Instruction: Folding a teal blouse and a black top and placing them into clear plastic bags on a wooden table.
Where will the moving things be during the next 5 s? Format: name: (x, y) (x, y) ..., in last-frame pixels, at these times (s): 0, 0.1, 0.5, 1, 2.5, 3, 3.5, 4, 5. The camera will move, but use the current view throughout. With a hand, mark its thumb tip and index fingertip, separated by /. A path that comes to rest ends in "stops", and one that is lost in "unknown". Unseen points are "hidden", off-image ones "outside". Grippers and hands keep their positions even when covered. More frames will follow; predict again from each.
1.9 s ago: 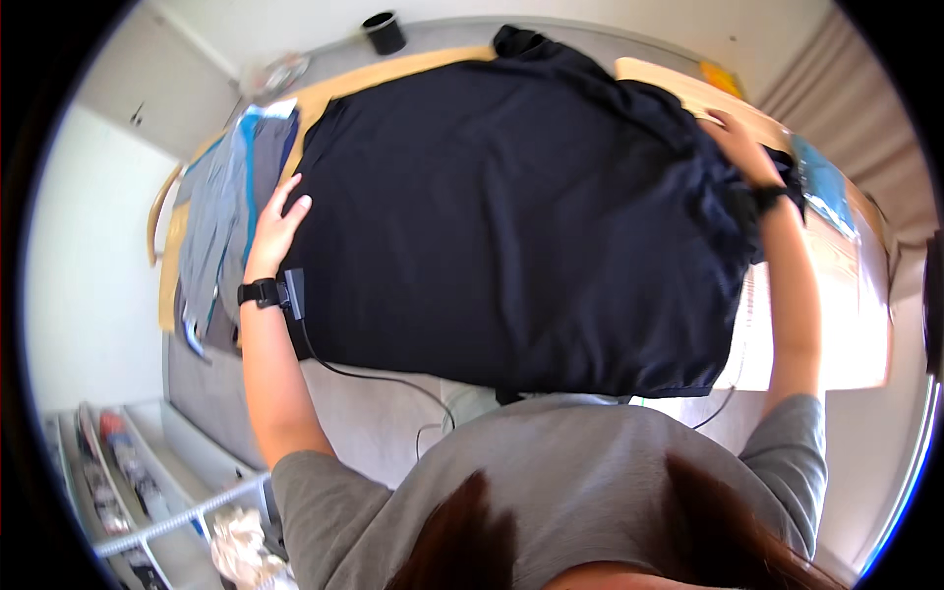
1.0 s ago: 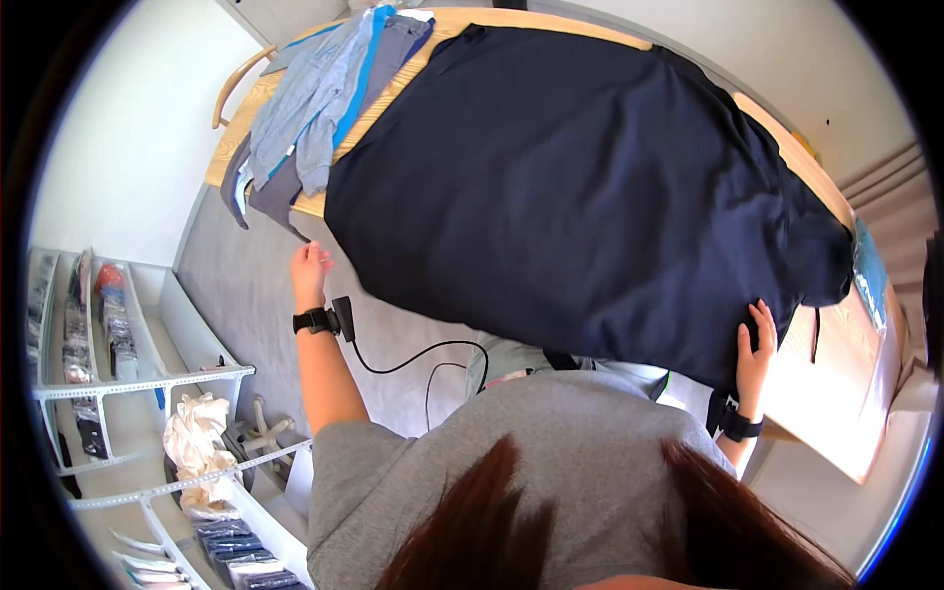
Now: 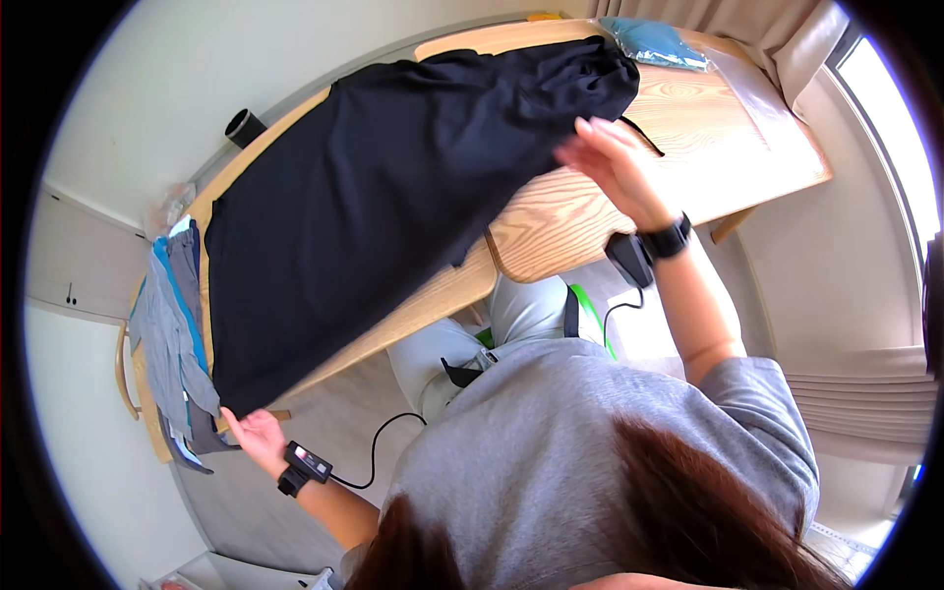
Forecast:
black hooded top: (406, 184) (400, 186) (409, 178) (397, 175) (395, 212) (358, 246) (357, 270) (350, 218) (416, 184)
left hand: (223, 419)/(237, 410) (210, 384)/(228, 375) (232, 356)/(246, 350) (232, 361)/(249, 355) (277, 454)/(285, 439) (297, 446)/(304, 443) (275, 478)/(270, 465) (221, 382)/(224, 380) (257, 336)/(241, 324)
right hand: (589, 123)/(570, 130) (553, 97)/(532, 75) (521, 175)/(530, 160) (547, 89)/(554, 94) (623, 255)/(637, 262) (581, 278)/(577, 251) (635, 248)/(622, 228) (530, 116)/(520, 124) (530, 261)/(543, 268)

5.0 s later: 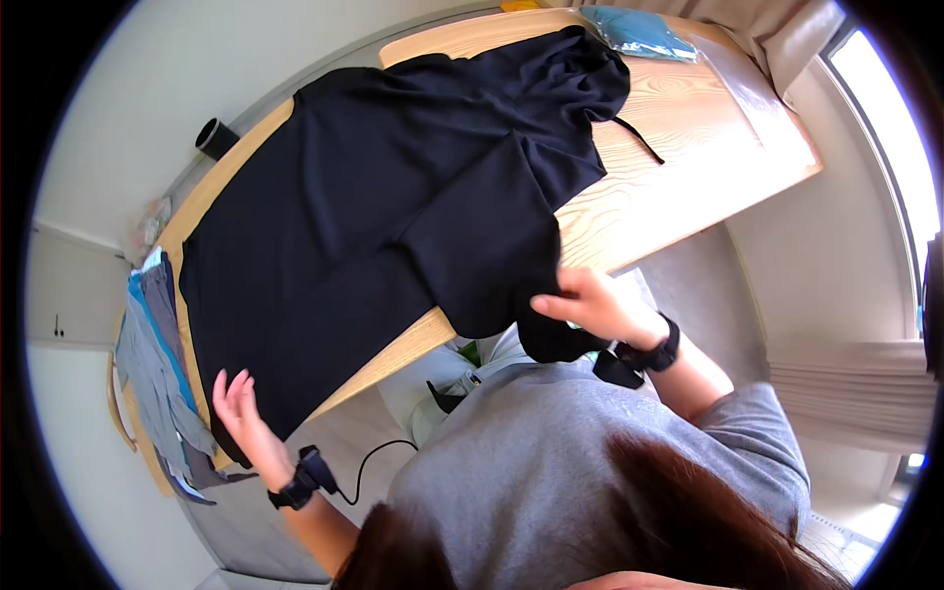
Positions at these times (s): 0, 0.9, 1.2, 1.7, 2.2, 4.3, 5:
black hooded top: (398, 214) (431, 167) (431, 169) (426, 177) (433, 178) (314, 248) (322, 235)
left hand: (243, 388)/(225, 373) (258, 174)/(254, 174) (311, 169)/(292, 168) (276, 207)/(266, 182) (253, 178)/(260, 152) (223, 414)/(220, 407) (222, 381)/(223, 382)
right hand: (534, 304)/(546, 305) (568, 137)/(574, 150) (569, 143)/(580, 152) (574, 155)/(588, 153) (570, 154)/(589, 153) (538, 133)/(536, 117) (533, 137)/(533, 117)

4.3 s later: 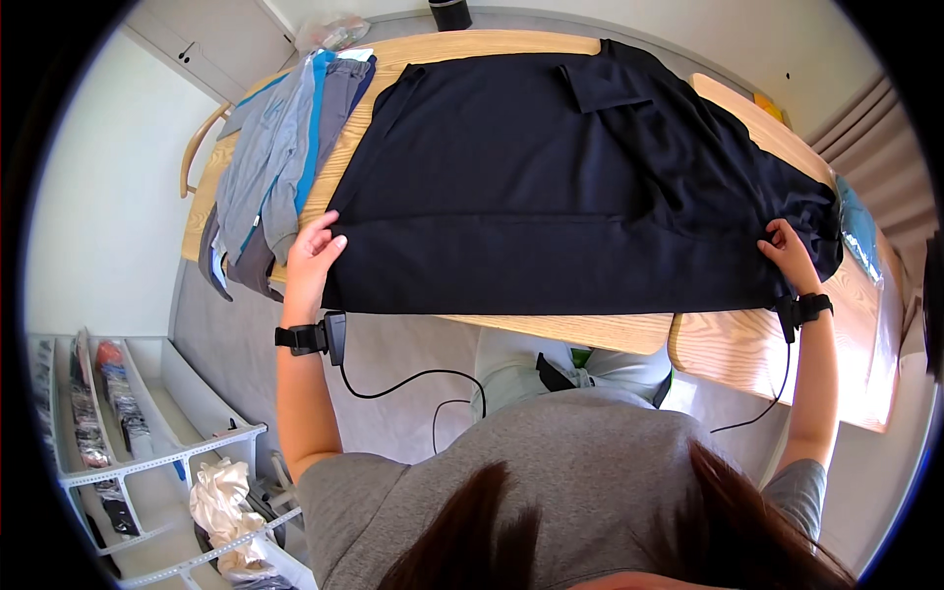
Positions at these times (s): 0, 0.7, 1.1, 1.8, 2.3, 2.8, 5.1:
black hooded top: (568, 180) (574, 174) (577, 178) (552, 176) (550, 176) (555, 177) (675, 192)
left hand: (336, 236)/(336, 228) (349, 206)/(347, 207) (353, 218)/(348, 206) (315, 260)/(308, 244) (316, 257)/(317, 251) (350, 205)/(346, 199) (593, 100)/(593, 82)
right hand: (762, 246)/(768, 233) (760, 247)/(769, 232) (655, 232)/(643, 202) (652, 205)/(653, 191) (651, 206)/(654, 189) (651, 206)/(654, 189) (792, 296)/(785, 300)

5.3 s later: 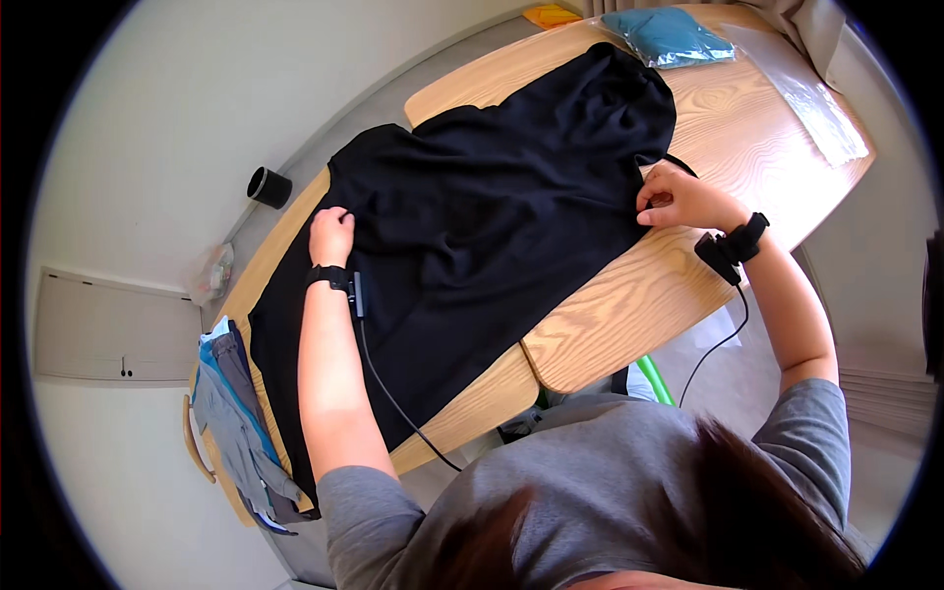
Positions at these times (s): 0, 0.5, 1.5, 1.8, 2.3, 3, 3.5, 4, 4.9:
black hooded top: (460, 239) (463, 250) (463, 242) (451, 265) (431, 282) (407, 299) (414, 298) (417, 301) (453, 287)
left hand: (347, 218)/(343, 210) (261, 220)/(258, 217) (276, 170)/(270, 170) (246, 293)/(243, 286) (330, 453)/(323, 431) (360, 468)/(363, 446) (341, 419)/(332, 422) (332, 418)/(317, 406) (395, 425)/(364, 392)
right hand: (642, 218)/(646, 210) (643, 214)/(651, 208) (650, 216)/(657, 208) (647, 212)/(653, 204) (649, 209)/(658, 201) (654, 203)/(661, 196) (655, 203)/(662, 194) (655, 208)/(658, 196) (648, 216)/(631, 159)

